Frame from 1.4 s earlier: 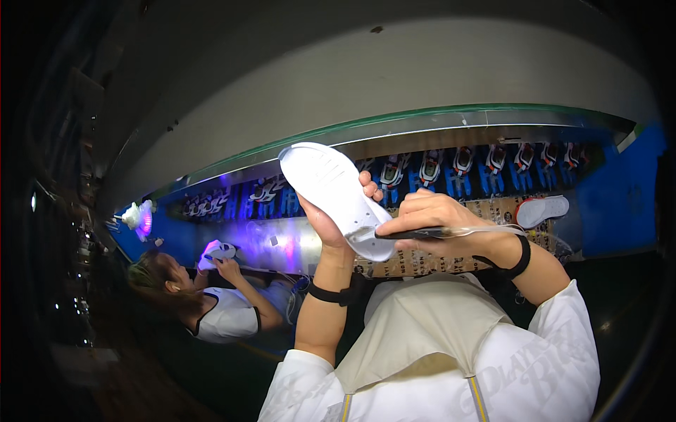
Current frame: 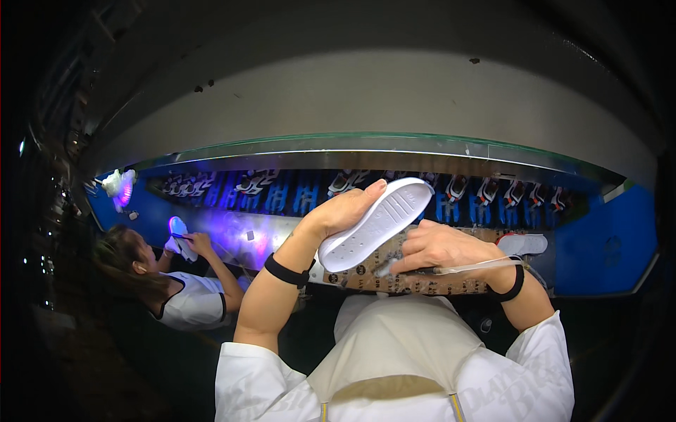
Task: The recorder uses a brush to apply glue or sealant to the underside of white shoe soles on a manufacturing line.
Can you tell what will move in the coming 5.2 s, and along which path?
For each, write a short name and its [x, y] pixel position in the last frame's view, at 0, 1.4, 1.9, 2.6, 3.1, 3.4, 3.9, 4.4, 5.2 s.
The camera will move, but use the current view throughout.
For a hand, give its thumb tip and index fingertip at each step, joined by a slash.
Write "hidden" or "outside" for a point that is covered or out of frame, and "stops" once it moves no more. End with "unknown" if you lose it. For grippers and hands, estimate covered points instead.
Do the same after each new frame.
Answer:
black glue brush with tube: [425, 270] [397, 218] [393, 261] [370, 234] [375, 230] [370, 250] [373, 264] [385, 271] [373, 270]
white shoe sole: [378, 225] [366, 237] [356, 224] [354, 227] [353, 222] [339, 214] [318, 198] [341, 195] [348, 206]
left hand: [381, 179]/[385, 209] [350, 242]/[378, 234] [333, 231]/[368, 219] [332, 234]/[362, 219] [329, 230]/[366, 215] [312, 227]/[346, 208] [289, 210]/[344, 196] [299, 200]/[361, 197] [314, 198]/[361, 205]
right hand: [412, 271]/[392, 263] [386, 222]/[385, 218] [384, 270]/[373, 260] [363, 240]/[352, 226] [370, 229]/[363, 212] [365, 258]/[351, 244] [372, 283]/[357, 268] [376, 286]/[359, 271] [365, 285]/[348, 268]

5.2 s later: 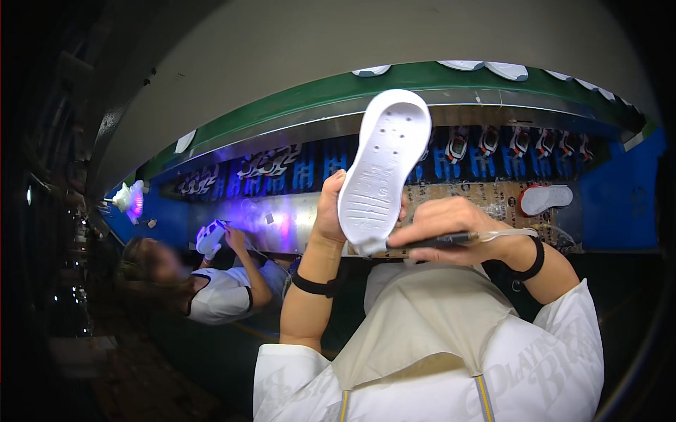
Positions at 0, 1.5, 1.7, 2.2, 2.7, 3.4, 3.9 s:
black glue brush with tube: [423, 242] [419, 164] [390, 247] [424, 210] [445, 195] [448, 178] [417, 191]
white shoe sole: [382, 171] [380, 225] [361, 213] hidden hidden hidden hidden
white shoe sole: hidden hidden hidden hidden hidden [211, 175] [360, 226]
left hand: [341, 167]/[396, 167] [347, 227]/[392, 217] [329, 223]/[365, 207] [246, 125]/[263, 113] [223, 135]/[219, 133] [185, 204]/[177, 203] [325, 210]/[364, 195]
right hand: [414, 260]/[394, 243] [414, 169]/[407, 157] [388, 253]/[373, 238] [416, 221]/[407, 201] [439, 204]/[436, 187] [441, 181]/[435, 175] [413, 198]/[403, 191]

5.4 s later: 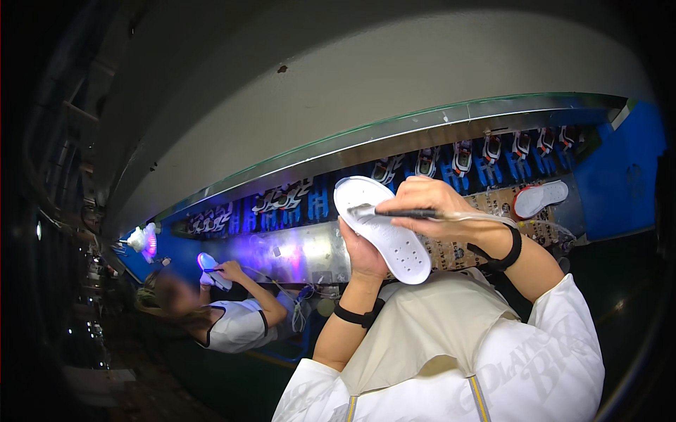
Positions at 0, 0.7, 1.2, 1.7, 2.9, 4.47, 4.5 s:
black glue brush with tube: [399, 213] [406, 275] [419, 268] [421, 249] [418, 241] [369, 211] [368, 217]
white shoe sole: [382, 229] [336, 213] [343, 196] [394, 187] [353, 221] [373, 221] [371, 221]
left hand: [335, 215]/[368, 190] [291, 201]/[334, 178] [288, 173]/[361, 159] [362, 139]/[405, 149] [323, 192]/[356, 193] [350, 230]/[378, 212] [348, 230]/[375, 212]
right hand: [396, 227]/[383, 211] [406, 292]/[383, 286] [411, 285]/[388, 276] [413, 259]/[392, 252] [415, 257]/[397, 248] [367, 215]/[357, 201] [364, 221]/[352, 208]

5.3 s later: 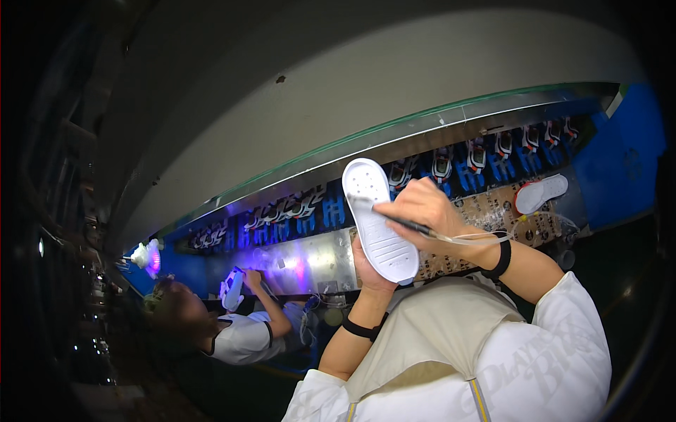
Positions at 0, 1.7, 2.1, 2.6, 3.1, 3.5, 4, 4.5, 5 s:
black glue brush with tube: [399, 218] [429, 266] [431, 274] [428, 263] [404, 239] [431, 190] [438, 207] [432, 209] [430, 203]
white shoe sole: [379, 222] [393, 196] [396, 207] [383, 217] [376, 230] [333, 217] hidden hidden hidden
left hand: [358, 232]/[381, 209] [354, 195]/[392, 191] [361, 195]/[388, 202] [349, 208]/[375, 213] [346, 234]/[381, 223] [289, 231]/[333, 205] [215, 195]/[211, 190] [199, 211]/[190, 210] [298, 246]/[310, 234]
right hand: [393, 225]/[380, 211] [426, 280]/[404, 274] [428, 277]/[408, 272] [428, 264]/[405, 263] [403, 251]/[390, 242] [425, 202]/[417, 186] [434, 214]/[428, 202] [428, 217]/[423, 205] [426, 205]/[419, 200]

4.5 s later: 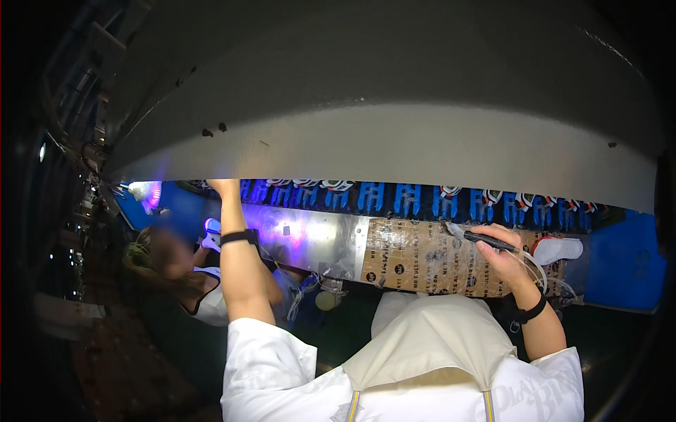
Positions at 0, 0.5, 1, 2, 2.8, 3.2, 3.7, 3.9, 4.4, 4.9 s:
black glue brush with tube: [484, 238] [487, 234] [446, 226] [448, 249] [441, 268] [446, 302] [451, 287] [454, 270] stops
white shoe sole: hidden [377, 264] [415, 256] [422, 248] [391, 220] [385, 213] [416, 202] [434, 200] [446, 211] [427, 224]
left hand: [221, 152]/[211, 148] [328, 226]/[344, 217] [370, 235]/[415, 221] [379, 222]/[416, 205] [353, 194]/[409, 191] [344, 179]/[400, 174] [366, 150]/[445, 172] [392, 141]/[461, 168] [447, 154]/[468, 176] [440, 170]/[448, 203]
right hand: [478, 245]/[476, 231] [485, 235]/[477, 226] [437, 229]/[430, 220] [439, 261]/[428, 248] [431, 284]/[421, 269] [440, 310]/[426, 301] [446, 293]/[430, 286] [445, 288]/[431, 276] [452, 288]/[433, 276] [449, 281]/[434, 268]

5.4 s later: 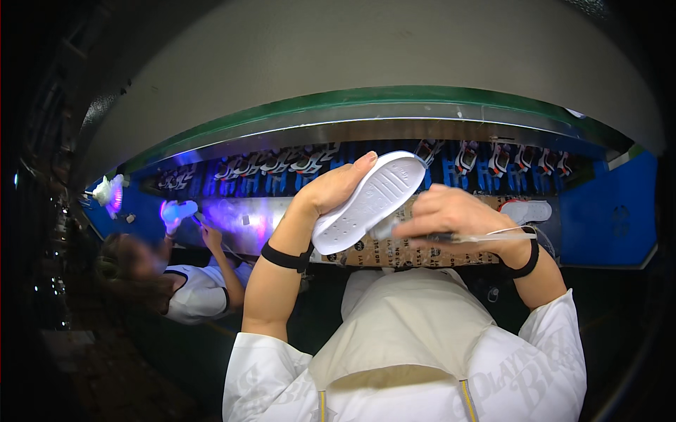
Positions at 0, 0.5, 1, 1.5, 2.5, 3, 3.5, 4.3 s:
black glue brush with tube: [425, 234] [422, 210] [405, 203] [401, 257] [401, 192] [378, 247] [379, 266] [383, 264]
white shoe sole: [370, 202] [333, 215] [375, 222] [371, 199] [369, 198] [345, 182] [324, 173] [343, 165]
left hand: [370, 151]/[386, 177] [290, 204]/[331, 196] [358, 222]/[384, 215] [348, 201]/[383, 190] [345, 203]/[382, 185] [329, 200]/[359, 179] [298, 181]/[344, 162] [296, 168]/[356, 163]
right hand: [422, 247]/[399, 238] [415, 221]/[403, 210] [398, 206]/[395, 201] [399, 254]/[390, 244] [386, 196]/[378, 181] [371, 243]/[354, 232] [374, 271]/[355, 263] [379, 270]/[355, 264]

